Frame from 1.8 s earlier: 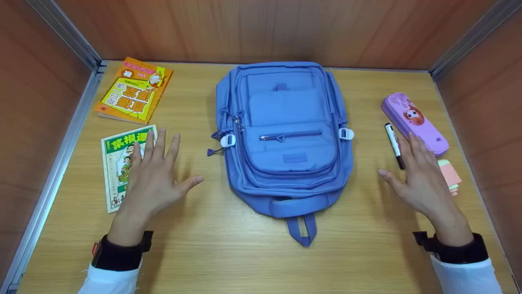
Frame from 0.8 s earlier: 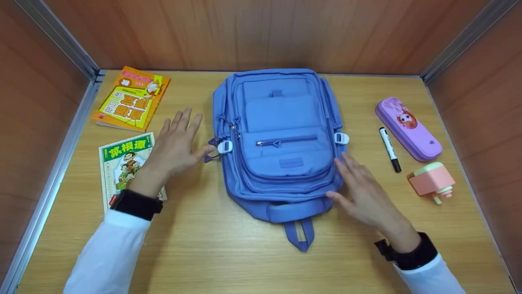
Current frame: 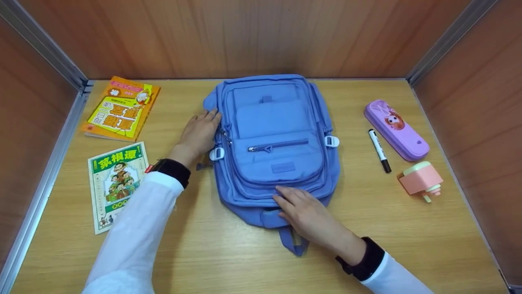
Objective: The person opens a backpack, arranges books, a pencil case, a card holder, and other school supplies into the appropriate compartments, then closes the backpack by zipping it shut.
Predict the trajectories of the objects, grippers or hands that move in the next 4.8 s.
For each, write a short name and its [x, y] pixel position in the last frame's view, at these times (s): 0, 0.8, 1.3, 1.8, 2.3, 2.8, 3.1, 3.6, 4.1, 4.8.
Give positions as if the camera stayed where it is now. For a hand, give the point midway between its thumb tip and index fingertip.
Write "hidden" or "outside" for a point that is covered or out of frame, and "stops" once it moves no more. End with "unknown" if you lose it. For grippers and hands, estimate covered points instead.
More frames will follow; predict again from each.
blue backpack: [272, 149] [271, 148] [268, 146] [262, 142] [255, 136] [248, 133] stops
left hand: [212, 125] [203, 140] [202, 155] [202, 170] [201, 182] [209, 184] [215, 183] stops
right hand: [272, 206] [292, 198] [306, 188] [313, 170] [299, 180] [294, 183] [296, 174] [297, 163] [264, 192] [264, 191]

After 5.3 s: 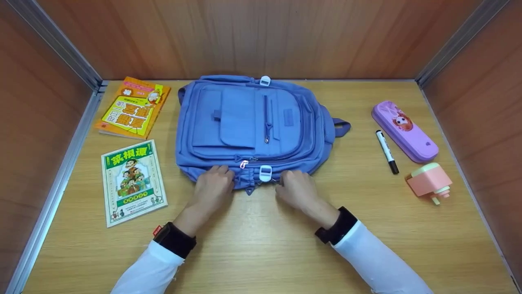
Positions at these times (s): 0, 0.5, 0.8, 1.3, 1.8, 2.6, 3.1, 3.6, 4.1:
blue backpack: [253, 131] [252, 131] [251, 130] [248, 126] [248, 124] [249, 130] [247, 135] [248, 137] [247, 139]
left hand: [226, 179] [219, 178] [213, 177] [203, 173] [204, 167] [272, 187] [270, 194] [262, 196] [247, 197]
right hand: [279, 189] [295, 184] [309, 180] [322, 173] [317, 177] [302, 197] [297, 207] [310, 198] [321, 191]

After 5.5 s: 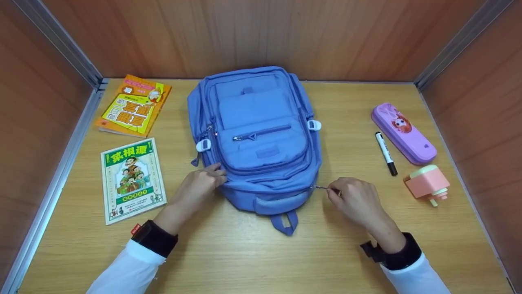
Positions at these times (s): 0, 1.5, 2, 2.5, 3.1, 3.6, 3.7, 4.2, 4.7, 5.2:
left hand: [217, 180] [250, 189] [247, 192] [247, 193] [244, 182] [248, 169] [248, 169] [197, 160] [125, 181] [121, 194]
right hand: [326, 191] [328, 169] [327, 144] [324, 129] [319, 138] [274, 174] [274, 172] [279, 158] [276, 142] [275, 137]

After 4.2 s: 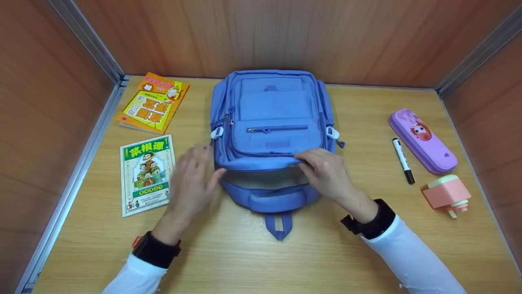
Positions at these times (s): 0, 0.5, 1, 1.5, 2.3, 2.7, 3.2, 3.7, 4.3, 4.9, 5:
green and white book: [148, 174] [150, 169] [150, 173] [150, 173] [150, 141] [205, 162] [254, 197] [263, 162] hidden hidden hidden
left hand: [213, 158] [142, 175] [138, 187] [126, 190] [132, 159] [178, 159] [226, 175] [237, 157] [244, 149] [233, 172] [221, 169]
right hand: [294, 160] [292, 144] [292, 139] [292, 137] [292, 136] [292, 130] [292, 124] [292, 128] [292, 133] [291, 142] [290, 146]

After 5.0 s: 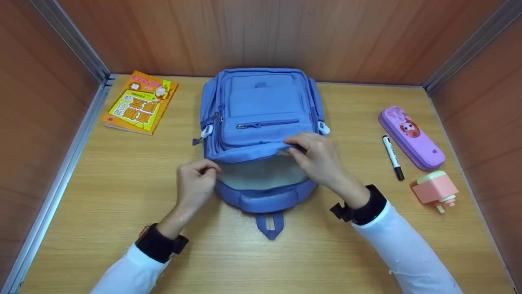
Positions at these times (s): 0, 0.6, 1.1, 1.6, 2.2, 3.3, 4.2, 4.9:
orange and yellow book: [141, 102] [141, 102] [145, 99] [146, 97] [149, 103] hidden [153, 95] [198, 78]
left hand: [212, 170] [158, 128] [126, 112] [129, 113] [123, 124] unknown
right hand: [282, 145] [284, 162] [282, 165] [282, 166] [282, 166] [282, 166] [281, 162] [282, 149]

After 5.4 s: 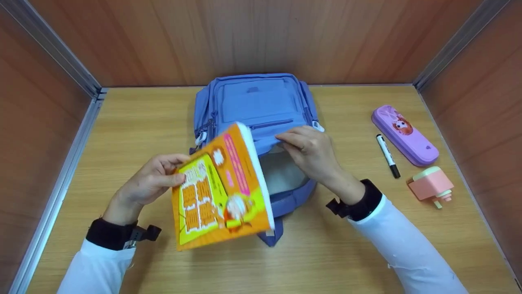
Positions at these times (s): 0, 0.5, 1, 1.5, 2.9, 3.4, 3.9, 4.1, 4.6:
blue backpack: [259, 139] [256, 141] [256, 144] [256, 144] [256, 145] [257, 146] [260, 146] [264, 147] [268, 146]
orange and yellow book: [220, 189] [243, 212] [252, 173] [253, 166] hidden hidden hidden hidden hidden
left hand: [189, 172] [213, 191] [221, 173] [225, 161] [236, 173] [227, 191] [199, 146] [195, 137] [200, 142]
right hand: [274, 140] [273, 135] [274, 136] [275, 139] [279, 158] [280, 175] [285, 195] [294, 197] [313, 187]

